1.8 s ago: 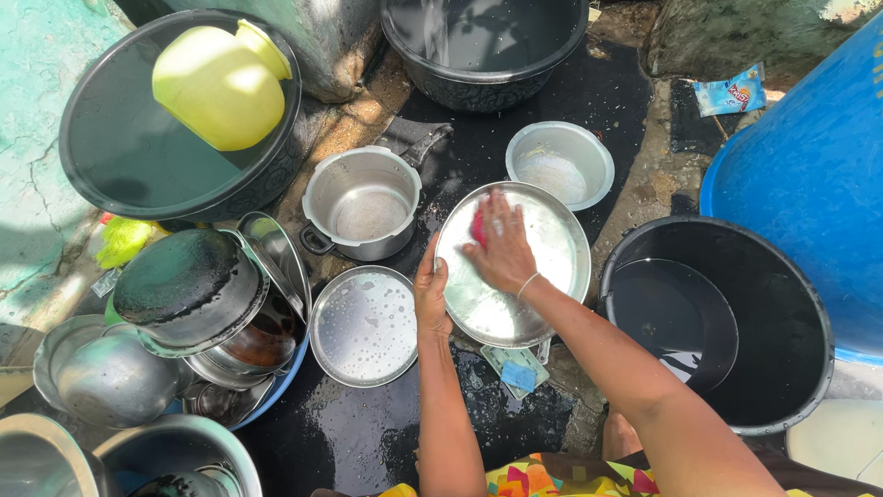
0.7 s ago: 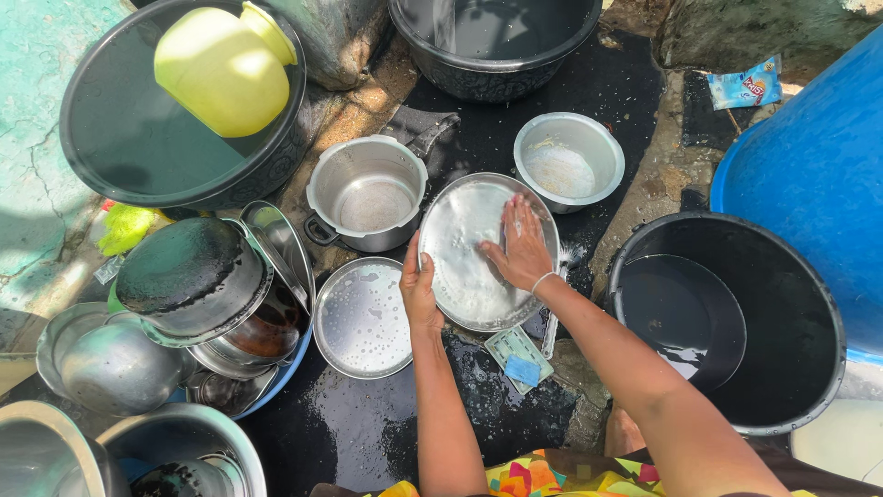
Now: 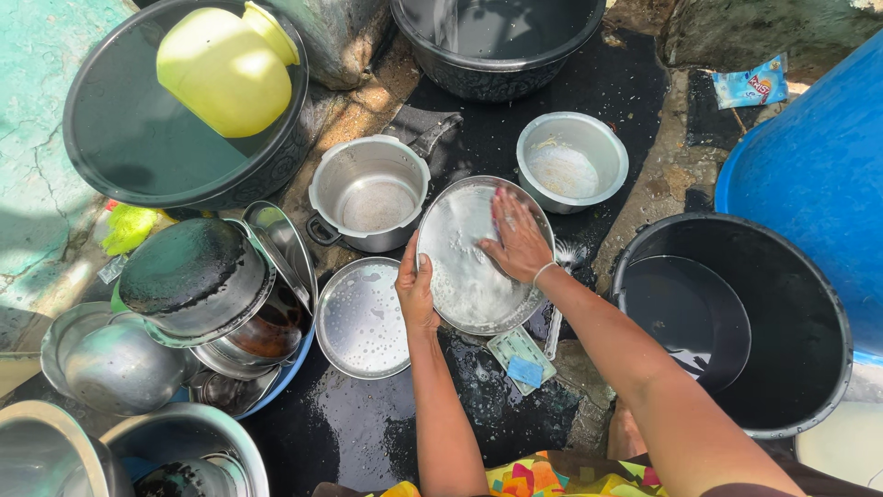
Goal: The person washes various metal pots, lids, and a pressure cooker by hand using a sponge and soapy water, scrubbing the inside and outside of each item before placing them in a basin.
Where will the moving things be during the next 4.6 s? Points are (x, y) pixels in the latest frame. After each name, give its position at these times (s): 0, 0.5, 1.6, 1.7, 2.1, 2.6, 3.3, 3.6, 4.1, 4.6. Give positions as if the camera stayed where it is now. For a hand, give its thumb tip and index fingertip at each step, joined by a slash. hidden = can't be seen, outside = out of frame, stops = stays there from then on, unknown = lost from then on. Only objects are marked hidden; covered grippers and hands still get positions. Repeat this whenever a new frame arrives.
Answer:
round steel plate with raised rim: (484, 255) (478, 258) (467, 239) (488, 229) (492, 228) (496, 228) (576, 144) (581, 143) stops
aluminium pressure cooker with black handles: (370, 193) (370, 193) (370, 193) (370, 193) (370, 193) (370, 193) (370, 193) (371, 181) (433, 217) (477, 238)
left hand: (427, 254)/(421, 232) (412, 252)/(413, 242) (414, 251)/(415, 254) (439, 249)/(442, 250) (444, 249)/(440, 251) (448, 248)/(440, 251) (449, 227)/(417, 207) (424, 218)/(395, 192) (486, 222)/(475, 225) (431, 248)/(425, 228)
right hand: (476, 249)/(488, 200) (495, 338)/(477, 326) (490, 304)/(485, 298) (473, 287)/(464, 278) (487, 291)/(481, 280) (485, 291)/(477, 278) (551, 196)/(554, 187) (562, 198)/(555, 190) (522, 345)/(514, 345) (512, 359)/(511, 338)

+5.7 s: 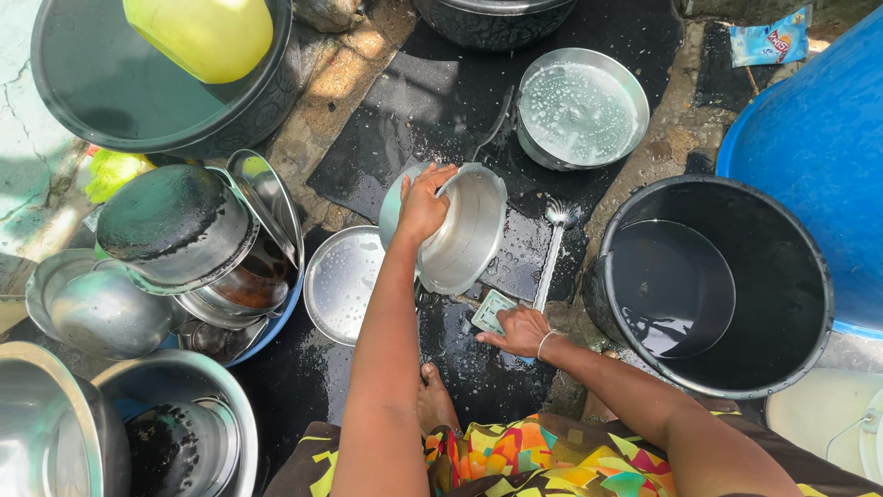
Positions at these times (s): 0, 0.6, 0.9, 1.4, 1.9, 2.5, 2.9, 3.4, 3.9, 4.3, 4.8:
aluminium pressure cooker with black handles: (447, 226) (444, 227) (455, 216) (453, 215) (450, 217) (454, 213) (451, 218) (455, 212) stops
pink scrubber: hidden (454, 262) (462, 249) (474, 229) (486, 194) (478, 245) (494, 206) (463, 257) (445, 266) (465, 257) (473, 246)
left hand: (442, 198)/(457, 171) (439, 200)/(461, 177) (458, 197)/(483, 174) (460, 201)/(483, 175) (450, 195)/(477, 171) (458, 190)/(488, 170) (454, 191)/(480, 170) (444, 188)/(472, 165) (451, 185)/(479, 163) stops
right hand: (480, 340)/(511, 329) (471, 253)/(467, 218) (419, 254)/(424, 246) (454, 237)/(458, 213) (482, 238)/(481, 192) (465, 264)/(466, 233) (494, 254)/(483, 213) (457, 279)/(456, 274) (448, 266)/(441, 263) (460, 257)/(463, 254) (465, 258)/(472, 254)

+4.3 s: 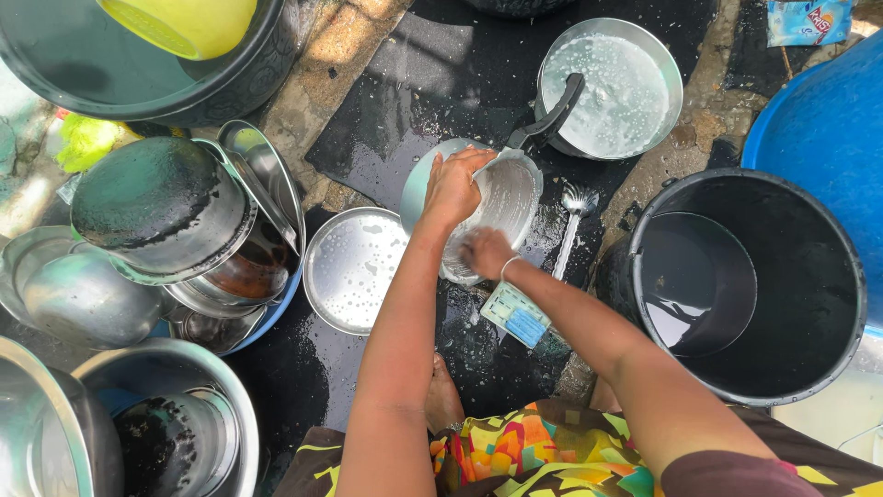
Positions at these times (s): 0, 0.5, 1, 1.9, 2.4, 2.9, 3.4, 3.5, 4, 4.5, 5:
aluminium pressure cooker with black handles: (472, 210) (473, 210) (473, 216) (475, 215) (461, 221) (461, 221) (461, 217) (461, 223) (460, 225) (459, 218) (462, 214)
pink scrubber: (470, 253) (479, 242) (511, 209) (511, 211) (474, 255) (505, 209) (480, 249) (503, 214) (511, 198) (460, 268) (458, 271)
left hand: (463, 183)/(495, 158) (467, 183)/(497, 158) (472, 184)/(500, 161) (471, 187)/(496, 158) (469, 188)/(496, 166) (476, 192)/(494, 166) (469, 190)/(495, 166) (472, 187)/(493, 165) (479, 199)/(495, 169) (467, 189)/(492, 165) (471, 187)/(498, 161)
right hand: (465, 252)/(467, 248) (470, 254)/(477, 249) (500, 227)/(500, 215) (502, 230)/(501, 217) (477, 258)/(472, 243) (491, 238)/(487, 224) (478, 252)/(479, 243) (488, 238)/(488, 232) (480, 239)/(476, 224) (453, 278)/(448, 265) (449, 271)/(443, 257)

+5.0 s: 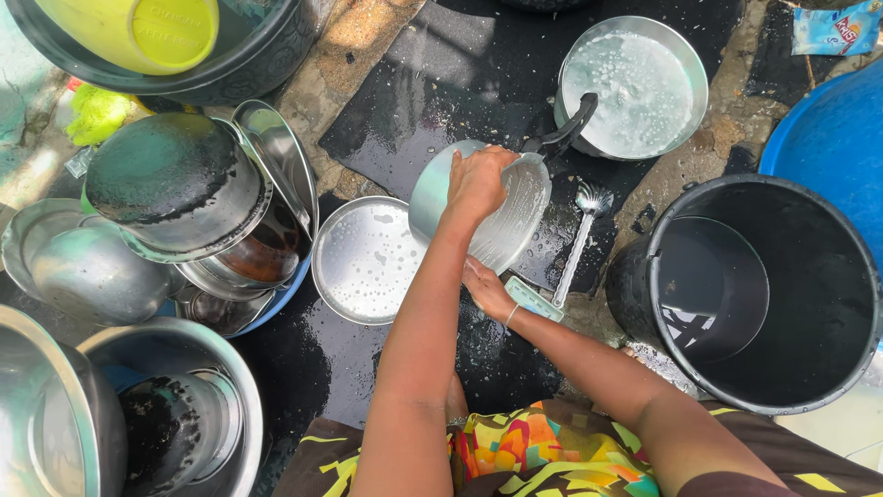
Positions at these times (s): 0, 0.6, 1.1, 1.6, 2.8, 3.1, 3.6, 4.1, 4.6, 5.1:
pink scrubber: (469, 266) (518, 207) (503, 234) (503, 236) (506, 222) (462, 269) (501, 258) (518, 230) (484, 239) (452, 270)
left hand: (490, 183)/(519, 158) (502, 185)/(518, 160) (495, 180)/(521, 159) (491, 178)/(516, 154) (485, 184)/(510, 160) (482, 181)/(511, 161) (477, 179)/(504, 156) (481, 181)/(507, 159) (470, 183)/(504, 163) (467, 180)/(499, 163)
right hand: (461, 266)/(455, 251) (507, 223)/(510, 215) (498, 253)/(495, 239) (498, 249)/(498, 233) (489, 256)/(488, 222) (452, 257)/(444, 268) (494, 262)/(500, 255) (507, 240)/(510, 233) (472, 262)/(472, 237) (438, 287)/(435, 260)

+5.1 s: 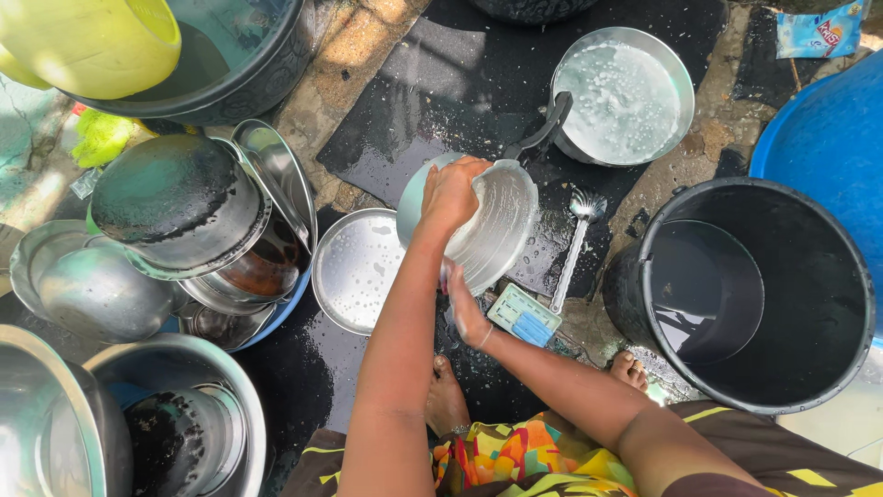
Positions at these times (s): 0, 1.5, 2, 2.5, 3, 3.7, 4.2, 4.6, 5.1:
aluminium pressure cooker with black handles: (466, 221) (428, 177) (457, 187) (478, 191) (480, 202) stops
pink scrubber: (450, 275) hidden hidden (523, 184) (509, 219) (510, 209) (477, 239) (457, 245) (481, 236)
left hand: (462, 186)/(493, 169) (394, 173)/(326, 137) (413, 181)/(355, 141) (479, 174)/(507, 146) (478, 176)/(504, 152) (472, 183)/(503, 155) (476, 188)/(515, 163) (474, 187)/(510, 160) (471, 189)/(508, 162)
right hand: (437, 291)/(433, 265) (395, 238)/(399, 226) (432, 255)/(426, 241) (497, 230)/(503, 199) (486, 251)/(487, 221) (486, 223)/(493, 224) (461, 237)/(468, 233) (449, 235)/(453, 240) (455, 247)/(474, 235)

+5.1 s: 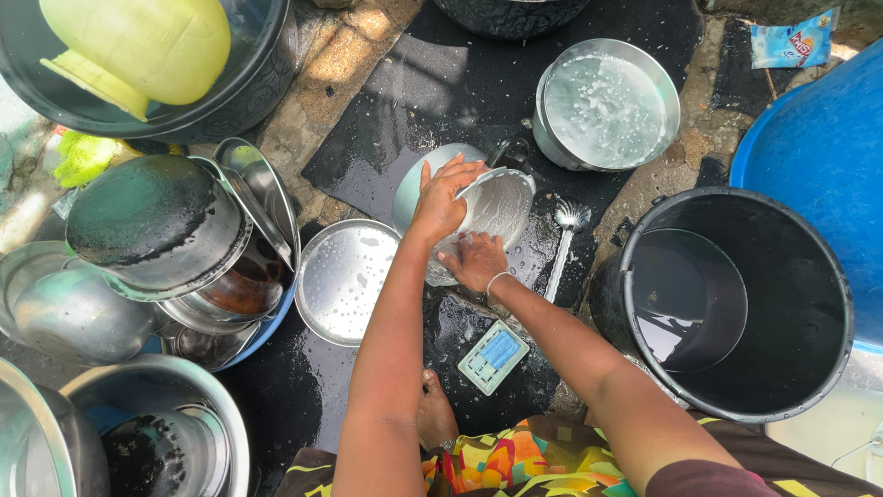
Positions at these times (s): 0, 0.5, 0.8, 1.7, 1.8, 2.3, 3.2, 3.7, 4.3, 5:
pink scrubber: (468, 247) (497, 188) (443, 260) (518, 201) (465, 265) (468, 258) (512, 175) (509, 214) (510, 207) (506, 179)
left hand: (454, 201)/(490, 174) (451, 197)/(481, 168) (457, 192)/(491, 168) (473, 188)/(509, 168) (472, 187)/(510, 167) (480, 185)/(509, 170) (462, 186)/(500, 162) (463, 188)/(502, 165) (473, 186)/(511, 164) (468, 178)/(502, 157)
right hand: (442, 259)/(461, 247) (470, 216)/(480, 172) (424, 271)/(432, 245) (520, 228)/(496, 204) (466, 291)/(447, 247) (468, 297)/(453, 249) (529, 210)/(501, 189) (524, 236)/(496, 219) (525, 230)/(494, 211) (494, 205)/(495, 170)

